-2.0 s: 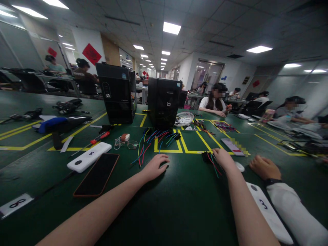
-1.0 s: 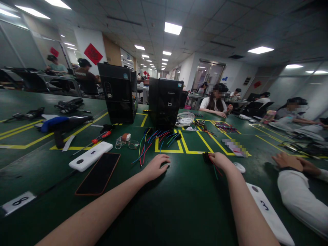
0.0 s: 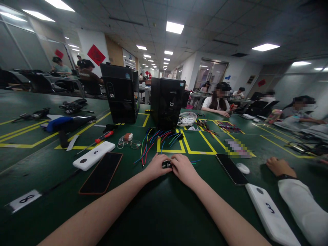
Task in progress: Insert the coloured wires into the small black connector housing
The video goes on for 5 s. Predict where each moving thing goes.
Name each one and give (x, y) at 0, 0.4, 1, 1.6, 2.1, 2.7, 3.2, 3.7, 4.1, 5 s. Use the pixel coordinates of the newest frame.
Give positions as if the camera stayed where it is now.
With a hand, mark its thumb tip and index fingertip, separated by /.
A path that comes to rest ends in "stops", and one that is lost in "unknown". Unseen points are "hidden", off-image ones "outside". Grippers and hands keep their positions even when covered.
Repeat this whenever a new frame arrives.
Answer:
small black connector housing: (167, 164) (168, 164) (169, 164) (168, 163) (167, 166) (170, 164) (170, 164) (192, 160) (208, 158) (207, 157)
red wire: hidden hidden (185, 191) (185, 191) (185, 191) (187, 197) hidden hidden hidden hidden
green wire: (194, 163) hidden hidden (177, 178) (192, 168) (192, 199) hidden hidden hidden hidden
blue wire: (196, 161) (196, 162) hidden hidden hidden (178, 181) hidden hidden hidden hidden
left hand: (171, 169)/(171, 163) (170, 170)/(170, 162) (170, 169)/(170, 161) (170, 168)/(170, 161) (171, 172)/(172, 163) (170, 167)/(171, 161) (171, 169)/(172, 159) (170, 168)/(174, 156) (170, 168)/(174, 159) (170, 168)/(174, 163)
right hand: (173, 167)/(170, 164) (176, 160)/(173, 160) (178, 163)/(177, 163) (173, 169)/(176, 169) (174, 163)/(173, 163) (177, 185)/(176, 176) (177, 168)/(174, 163) unknown

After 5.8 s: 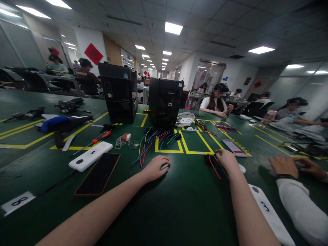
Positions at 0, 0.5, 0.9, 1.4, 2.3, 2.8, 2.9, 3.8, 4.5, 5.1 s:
small black connector housing: (208, 159) (208, 159) (208, 159) (208, 159) (174, 160) (165, 164) stops
green wire: hidden hidden hidden hidden (201, 162) (194, 162) (193, 163) (196, 163) (176, 188) (176, 188)
left hand: (168, 168)/(172, 165) (168, 168)/(171, 166) (169, 168)/(171, 166) (168, 168)/(171, 166) (167, 166)/(167, 152) (168, 170)/(169, 162) stops
right hand: (217, 154)/(216, 152) (216, 156)/(214, 155) (215, 159)/(212, 161) (215, 158)/(213, 157) (184, 161)/(179, 159) (171, 165)/(168, 164) (170, 165)/(168, 165) (175, 164)/(173, 165) (171, 164)/(170, 163) (171, 178)/(171, 179)

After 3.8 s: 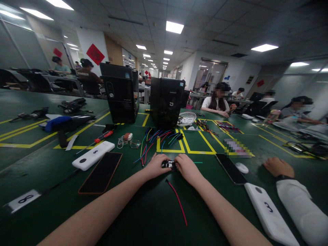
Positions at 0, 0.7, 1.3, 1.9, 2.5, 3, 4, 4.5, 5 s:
small black connector housing: (168, 164) (168, 166) (168, 164) (167, 163) (186, 160) (212, 158) stops
red wire: (179, 200) (179, 200) (179, 200) (181, 186) hidden hidden hidden (218, 162) (224, 169)
green wire: (198, 163) (178, 188) (178, 188) hidden hidden hidden hidden hidden hidden
blue wire: hidden (193, 164) hidden hidden (222, 174) hidden hidden hidden hidden
left hand: (170, 169)/(171, 162) (171, 171)/(172, 163) (171, 169)/(171, 162) (170, 169)/(171, 162) (172, 171)/(172, 151) (171, 170)/(173, 152) (171, 170)/(174, 154) stops
right hand: (177, 163)/(174, 165) (173, 164)/(172, 163) (173, 177)/(173, 178) (173, 172)/(171, 173) (187, 163)/(191, 161) (211, 155)/(218, 157) (216, 157)/(212, 155) (217, 154)/(214, 155) (222, 159)/(216, 158)

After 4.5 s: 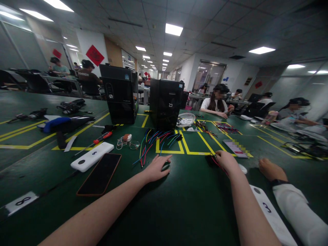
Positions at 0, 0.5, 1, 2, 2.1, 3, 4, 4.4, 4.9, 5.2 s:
small black connector housing: (210, 160) (210, 160) (209, 160) (209, 160) (209, 160) (207, 159) (166, 166) stops
red wire: (217, 163) (223, 170) (206, 173) (174, 179) stops
green wire: hidden hidden hidden hidden hidden hidden (195, 165) (195, 162) (195, 164) (187, 169)
left hand: (170, 171)/(173, 156) (170, 171)/(173, 157) (170, 171)/(173, 157) (170, 171)/(173, 160) (170, 171)/(173, 160) (170, 171)/(173, 160) (170, 172)/(171, 163) stops
right hand: (216, 155)/(213, 156) (221, 160)/(215, 159) (217, 165)/(213, 164) (217, 154)/(214, 154) (216, 155)/(214, 155) (209, 155)/(211, 159) (173, 163)/(169, 164) (175, 165)/(172, 163) (178, 160)/(175, 161) (174, 167)/(173, 168)

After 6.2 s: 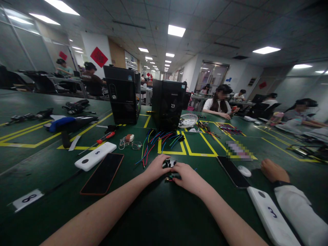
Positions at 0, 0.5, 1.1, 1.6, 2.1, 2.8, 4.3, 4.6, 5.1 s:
small black connector housing: (169, 164) (170, 164) (184, 164) (212, 160) stops
blue wire: (195, 170) (196, 174) hidden hidden hidden hidden (219, 164) (222, 168) (227, 174)
left hand: (172, 168)/(171, 158) (170, 168)/(172, 159) (170, 168)/(172, 153) (170, 168)/(173, 156) (171, 168)/(174, 160) (171, 169)/(174, 163) (171, 169)/(174, 166) stops
right hand: (175, 179)/(171, 174) (176, 178)/(172, 174) (186, 165)/(189, 165) (212, 159)/(219, 159) (217, 156)/(216, 156) (215, 155)/(215, 156) (219, 158)/(215, 154) (218, 158)/(214, 157) (222, 159)/(217, 156)

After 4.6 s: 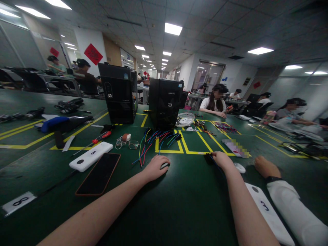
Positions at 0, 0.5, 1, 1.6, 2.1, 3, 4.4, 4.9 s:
small black connector housing: (208, 158) (208, 159) (209, 159) (208, 159) (208, 159) (191, 156) (165, 164) (165, 164)
green wire: hidden (219, 171) (220, 172) (220, 172) (220, 172) hidden (189, 159) hidden
blue wire: (217, 165) (223, 171) (222, 170) hidden hidden hidden (170, 174) hidden
right hand: (213, 156)/(210, 155) (217, 156)/(213, 153) (217, 157)/(214, 157) (216, 159)/(212, 158) (217, 159)/(214, 158) (199, 158)/(196, 159) (173, 163)/(171, 164) (169, 169)/(169, 169)

